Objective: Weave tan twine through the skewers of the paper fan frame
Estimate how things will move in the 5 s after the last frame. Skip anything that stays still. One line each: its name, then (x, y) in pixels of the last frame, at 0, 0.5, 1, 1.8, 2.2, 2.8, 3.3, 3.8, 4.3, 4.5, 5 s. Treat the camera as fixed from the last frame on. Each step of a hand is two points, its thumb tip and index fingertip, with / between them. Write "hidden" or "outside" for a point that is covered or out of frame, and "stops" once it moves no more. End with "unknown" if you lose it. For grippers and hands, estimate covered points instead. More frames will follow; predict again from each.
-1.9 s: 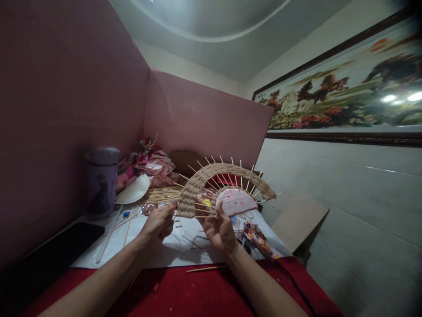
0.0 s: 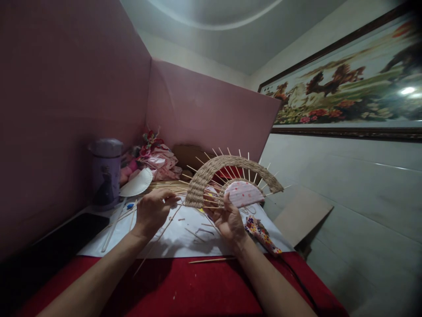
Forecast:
paper fan frame with skewers and woven band: (234, 180) (230, 182) (224, 185) (219, 185) (217, 186) (216, 189) (216, 188) (211, 191) (207, 194) (206, 195) (202, 200)
tan twine: (171, 220) (171, 220) (170, 222) (168, 223) (169, 223) (169, 223) (169, 224) (169, 224) (168, 226) (167, 227) (166, 229)
left hand: (178, 198)/(178, 199) (176, 195)/(176, 196) (176, 198)/(172, 202) (175, 195)/(174, 198) (178, 195)/(176, 199) (172, 193)/(171, 195) (173, 194)/(167, 200) (176, 196)/(175, 198) (173, 195)/(174, 193) (169, 192)/(169, 193) (169, 192)/(167, 195)
right hand: (224, 193)/(214, 192) (225, 192)/(214, 191) (219, 194)/(208, 196) (220, 195)/(210, 195) (222, 194)/(212, 195) (218, 196)/(208, 198) (216, 196)/(206, 200) (219, 196)/(208, 201) (218, 196)/(206, 204) (217, 197)/(206, 204) (214, 201)/(202, 210)

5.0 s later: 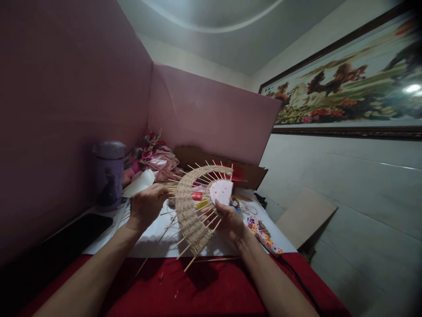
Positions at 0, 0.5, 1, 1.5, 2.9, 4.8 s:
paper fan frame with skewers and woven band: (203, 201) (203, 201) (200, 203) (199, 205) (207, 192) (187, 202)
tan twine: (167, 229) (167, 228) (165, 231) (164, 233) (171, 219) hidden
left hand: (171, 192)/(168, 195) (172, 191)/(171, 190) (169, 187)/(168, 187) (162, 185)/(159, 187) (177, 200)/(177, 198) (173, 188)/(177, 185)
right hand: (215, 201)/(203, 211) (219, 200)/(208, 209) (218, 202)/(207, 217) (216, 201)/(208, 216) (223, 197)/(208, 208) unknown

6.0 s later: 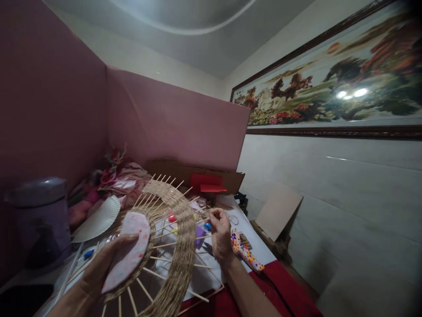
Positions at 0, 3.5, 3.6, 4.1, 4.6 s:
paper fan frame with skewers and woven band: (153, 248) (144, 249) (144, 250) (138, 244) (138, 245)
tan twine: (206, 220) (196, 251) (196, 251) (195, 253) (186, 243)
left hand: (141, 238)/(149, 229) (131, 233)/(137, 228) (130, 232)/(137, 227) (124, 230)/(128, 223) (125, 229)/(129, 223)
right hand: (210, 215)/(212, 215) (189, 235)/(189, 240) (188, 236)/(188, 240) (193, 234)/(190, 238) (188, 246)/(183, 246)

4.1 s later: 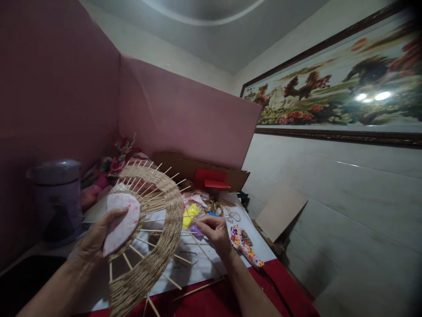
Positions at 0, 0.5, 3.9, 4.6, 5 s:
paper fan frame with skewers and woven band: (143, 229) (143, 229) hidden (134, 208) (139, 194)
tan twine: (198, 242) (189, 232) (172, 256) (176, 275) (185, 273)
right hand: (196, 224)/(193, 228) (191, 235)/(187, 235) (177, 253)/(168, 252) (177, 258)/(173, 259) (185, 244)/(182, 245)

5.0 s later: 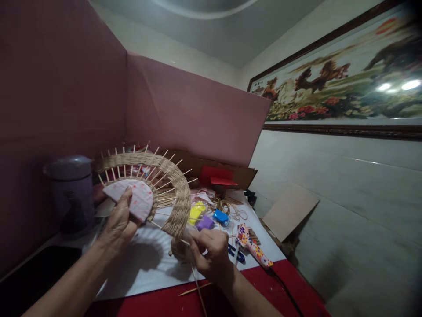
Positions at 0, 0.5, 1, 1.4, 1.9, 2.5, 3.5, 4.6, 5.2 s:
paper fan frame with skewers and woven band: (146, 190) (155, 172) (160, 174) (173, 170) (177, 179) (211, 187) (179, 212) (179, 213) (180, 215)
tan twine: (193, 269) (193, 266) (193, 265) (194, 254) (205, 255) (218, 256) (206, 280) (196, 261) (205, 271)
left hand: (132, 189)/(134, 185) (147, 172)/(146, 170) (148, 173)/(150, 170) (164, 173)/(163, 168) (172, 183)/(172, 177) (202, 192)/(205, 188) (178, 221)/(181, 223) (182, 229)/(185, 224) (180, 232)/(166, 252)
right hand: (192, 240)/(189, 241) (199, 236)/(193, 230) (199, 222)/(198, 229) (201, 226)/(203, 233) unknown

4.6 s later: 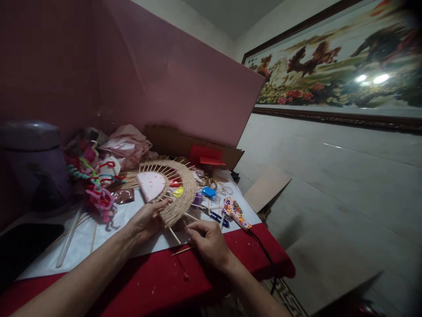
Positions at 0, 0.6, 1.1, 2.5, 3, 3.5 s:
paper fan frame with skewers and woven band: (168, 189) (169, 192) (169, 191) (165, 198) (165, 198) (164, 193)
tan twine: (186, 229) (194, 236) (195, 235) (189, 239) (189, 234) (188, 231)
left hand: (172, 203)/(175, 199) (169, 206)/(157, 224) (191, 230)/(195, 236) unknown
right hand: (189, 230)/(184, 233) (196, 234)/(193, 239) (198, 236)/(191, 237) (198, 237)/(197, 248) (198, 234)/(200, 251) (194, 232)/(199, 250)

